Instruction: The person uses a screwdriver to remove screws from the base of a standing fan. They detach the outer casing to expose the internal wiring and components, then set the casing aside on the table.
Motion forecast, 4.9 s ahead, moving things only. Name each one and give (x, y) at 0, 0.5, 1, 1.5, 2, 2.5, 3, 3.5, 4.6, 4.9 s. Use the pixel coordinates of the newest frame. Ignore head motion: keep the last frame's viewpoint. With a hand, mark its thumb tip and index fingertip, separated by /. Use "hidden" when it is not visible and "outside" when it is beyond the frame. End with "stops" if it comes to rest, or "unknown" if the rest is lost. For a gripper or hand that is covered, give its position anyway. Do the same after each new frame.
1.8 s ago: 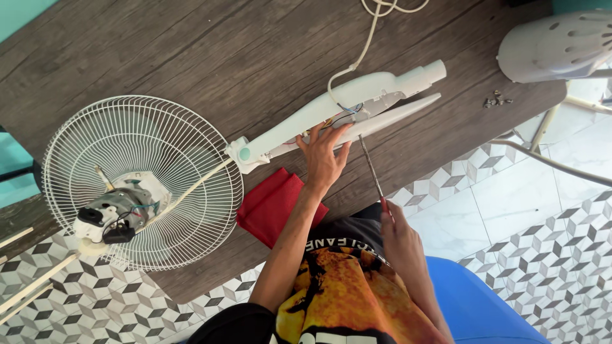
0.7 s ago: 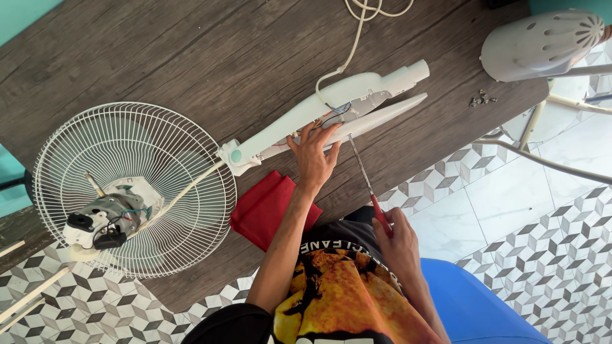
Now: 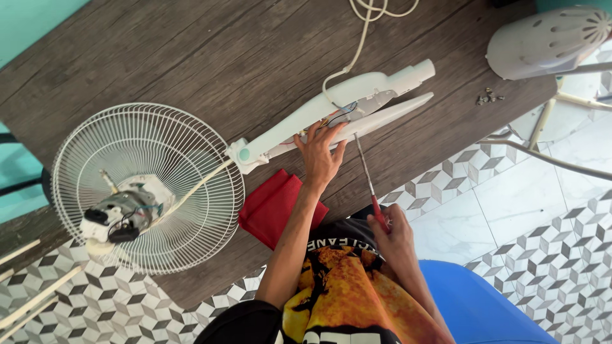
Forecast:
red-handled screwdriver: (373, 194) (376, 193) (386, 197) (376, 197) (382, 201) (411, 215) (433, 109) hidden (469, 94) (469, 94)
long white casing cover: (373, 121) (370, 123) (373, 119) (370, 122) (374, 122) (374, 114) (398, 115) (440, 98) (473, 74) (477, 72)
left hand: (346, 142)/(344, 124) (346, 141)/(344, 123) (346, 141)/(345, 125) (347, 139)/(344, 123) (348, 142)/(345, 125) (348, 144)/(343, 126) (374, 155)/(357, 133) (418, 144)/(401, 123) (467, 118)/(474, 97) (455, 120)/(458, 101)
right hand: (371, 215)/(380, 217) (374, 214)/(385, 211) (385, 207)/(389, 212) (388, 215)/(372, 212) (397, 211)/(382, 226) (425, 228)/(417, 240) (413, 129)/(422, 122) (465, 103)/(437, 113) (490, 82)/(461, 86) (469, 93)/(466, 88)

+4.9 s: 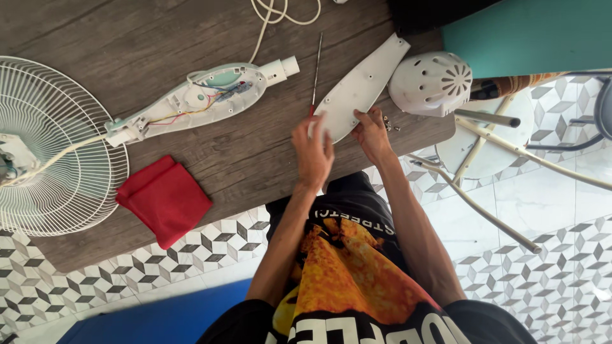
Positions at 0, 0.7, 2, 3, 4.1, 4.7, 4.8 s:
long white casing cover: (358, 91) (350, 95) (357, 91) (358, 92) (359, 82) (330, 97) (326, 100)
left hand: (328, 135)/(324, 115) (310, 137)/(301, 122) (324, 141)/(323, 134) (326, 138)/(321, 126) (330, 90)/(328, 93) (315, 139)/(334, 149) (313, 143)/(328, 155)
right hand: (358, 112)/(362, 107) (357, 125)/(355, 107) (361, 129)/(347, 121) (373, 131)/(370, 118) (387, 148)/(393, 143) (335, 150)/(335, 134) (331, 149)/(329, 136)

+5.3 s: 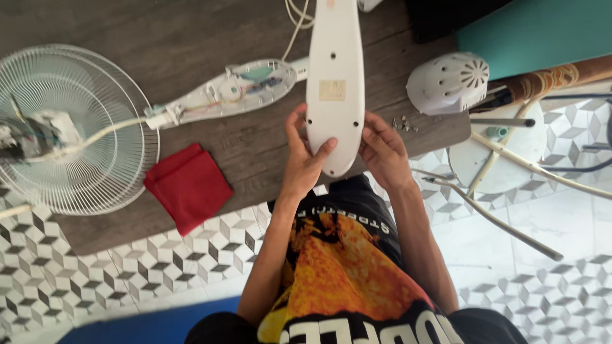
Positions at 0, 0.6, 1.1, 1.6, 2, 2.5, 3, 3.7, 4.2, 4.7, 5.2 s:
red-handled screwdriver: hidden hidden hidden (329, 183) (268, 197) (263, 199) (256, 203) (259, 205) (301, 189) (374, 152) (351, 67)
long white casing cover: (336, 81) (328, 89) (301, 85) (299, 70) (320, 78) (319, 79) (321, 81) (323, 93) (347, 107) (364, 93) (379, 88)
left hand: (337, 137)/(303, 104) (329, 139)/(306, 110) (284, 130)/(286, 122) (263, 100)/(271, 86) (275, 104)/(282, 90) (275, 106)/(281, 91) (276, 109)/(281, 93) (278, 114)/(281, 97) (315, 109)/(317, 100) (327, 101)/(333, 101) (341, 92)/(344, 94)
right hand: (367, 129)/(357, 113) (344, 136)/(345, 122) (332, 125)/(350, 112) (357, 210)/(369, 189) (306, 233)/(314, 206) (304, 232)/(312, 205) (302, 233)/(310, 204) (308, 233)/(313, 204) (330, 223)/(337, 197) (374, 171)/(380, 157) (350, 115)/(351, 110)

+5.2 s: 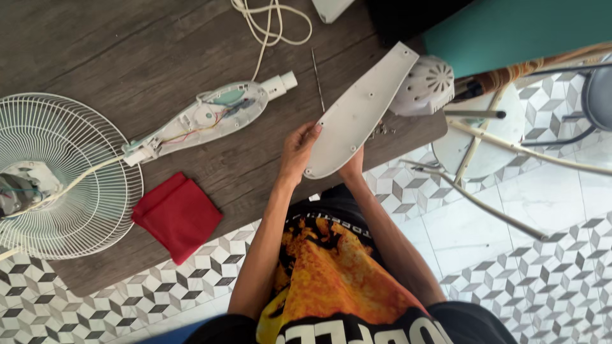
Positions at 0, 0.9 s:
long white casing cover: (358, 113) (356, 89)
left hand: (319, 128)/(323, 125) (328, 118)/(334, 114)
right hand: (333, 139)/(333, 133) (346, 104)/(329, 100)

